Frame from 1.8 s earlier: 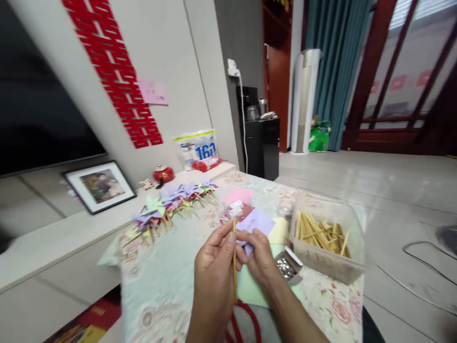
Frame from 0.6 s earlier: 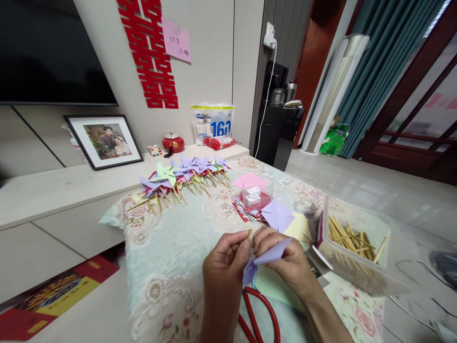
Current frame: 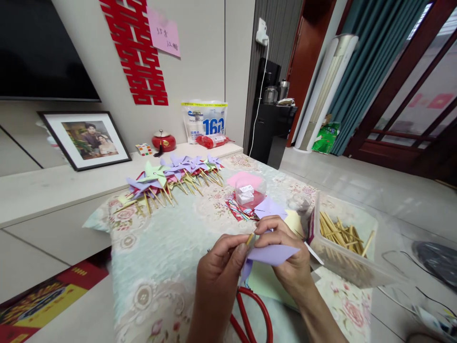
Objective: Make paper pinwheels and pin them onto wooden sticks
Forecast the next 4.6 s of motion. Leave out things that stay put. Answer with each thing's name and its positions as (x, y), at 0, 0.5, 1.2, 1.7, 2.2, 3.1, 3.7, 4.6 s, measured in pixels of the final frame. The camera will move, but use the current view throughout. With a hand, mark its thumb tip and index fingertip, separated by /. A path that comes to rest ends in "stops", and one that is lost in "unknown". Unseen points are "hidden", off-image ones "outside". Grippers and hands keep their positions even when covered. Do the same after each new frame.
purple paper pinwheel: (266, 255) (269, 254) (269, 251) (269, 250) (270, 250) (271, 259) (258, 256) (248, 249)
wooden stick: (249, 242) (253, 244) (253, 244) (253, 244) (253, 243) (257, 250) hidden hidden
left hand: (248, 246)/(252, 241) (252, 250)/(257, 245) (251, 248)/(257, 244) (249, 248)/(257, 240) (247, 251)/(257, 241) (247, 261)/(260, 257) (248, 259)/(260, 258) (256, 251)/(249, 256)
right hand: (259, 243)/(255, 249) (258, 244)/(257, 248) (260, 243)/(259, 247) (260, 243)/(258, 246) (260, 242)/(258, 246) (267, 246)/(261, 247) (261, 248)/(262, 250) (252, 250)/(253, 248)

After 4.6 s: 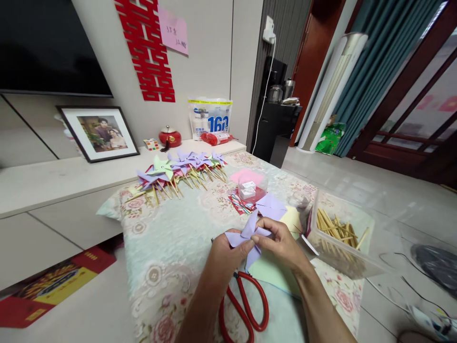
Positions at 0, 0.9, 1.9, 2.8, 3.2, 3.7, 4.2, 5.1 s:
purple paper pinwheel: (249, 236) (241, 232) (241, 229) (220, 220) (231, 207) (229, 212) (228, 212) (227, 215)
wooden stick: hidden hidden (238, 253) (229, 247) (237, 238) (236, 246) (235, 245) (236, 251)
left hand: (256, 238)/(250, 243) (246, 230)/(242, 239) (244, 228)/(240, 234) (225, 221)/(223, 228) (234, 225)/(209, 213) (229, 225)/(225, 224) (228, 224)/(227, 226) (231, 225)/(227, 228)
right hand: (253, 237)/(254, 236) (256, 229)/(250, 219) (248, 232)/(247, 232) (228, 269)/(235, 269) (233, 257)/(239, 260) (231, 262)/(240, 265) (232, 264)/(241, 266) (235, 267)/(241, 267)

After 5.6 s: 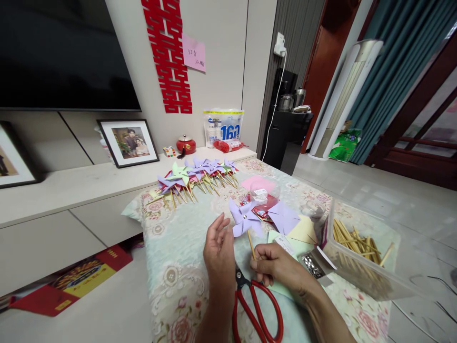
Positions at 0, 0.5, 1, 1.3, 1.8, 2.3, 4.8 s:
purple paper pinwheel: (244, 218) (241, 224) (236, 219) (239, 220) (241, 217) (232, 211) (226, 167)
wooden stick: (252, 247) (254, 249) (260, 229) (263, 229) (264, 228) (253, 227) (231, 178)
right hand: (251, 266)/(258, 270) (264, 271)/(270, 277) (270, 231)/(272, 248) (274, 230)/(277, 247) (276, 229)/(279, 247) (262, 230)/(262, 250) (231, 179)/(234, 178)

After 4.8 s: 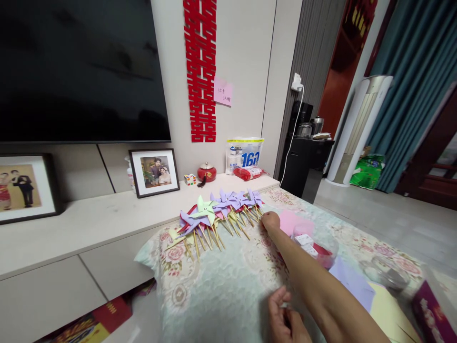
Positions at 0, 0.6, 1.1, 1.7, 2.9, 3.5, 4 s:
purple paper square: (353, 282) (353, 282) (353, 282) (357, 280) (325, 305) (325, 308) (323, 315)
left hand: (290, 307)/(283, 291) (293, 303)/(285, 288) (319, 320)/(319, 309) (320, 324)/(323, 313) (341, 317)/(319, 289) (342, 317)/(318, 292) (343, 320)/(324, 305)
right hand: (260, 215)/(264, 214) outside (339, 316)/(327, 313) (336, 309)/(340, 299) (355, 312)/(342, 300) (343, 323)/(334, 303) (347, 321)/(342, 325)

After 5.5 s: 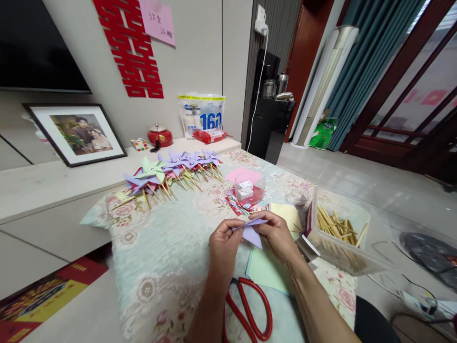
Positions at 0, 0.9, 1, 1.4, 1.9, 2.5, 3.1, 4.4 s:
purple paper square: (251, 231) (241, 228) (241, 227) (238, 225) (236, 230) (234, 227) (241, 229) (220, 223)
red-handled scissors: (245, 301) (245, 301) (245, 301) (245, 301) (245, 301) (245, 301) (245, 301) (231, 314)
left hand: (245, 228)/(242, 226) (243, 225)/(233, 216) (242, 224)/(231, 214) (243, 223)/(228, 215) (244, 223)/(243, 222) (224, 218)/(223, 214) (237, 221)/(237, 227) (215, 225)/(210, 226)
right hand: (252, 227)/(251, 219) (253, 216)/(247, 213) (250, 219)/(244, 216) (247, 226)/(241, 213) (245, 227)/(239, 216) (246, 227)/(239, 223) (243, 230)/(241, 224) (245, 322)/(234, 310)

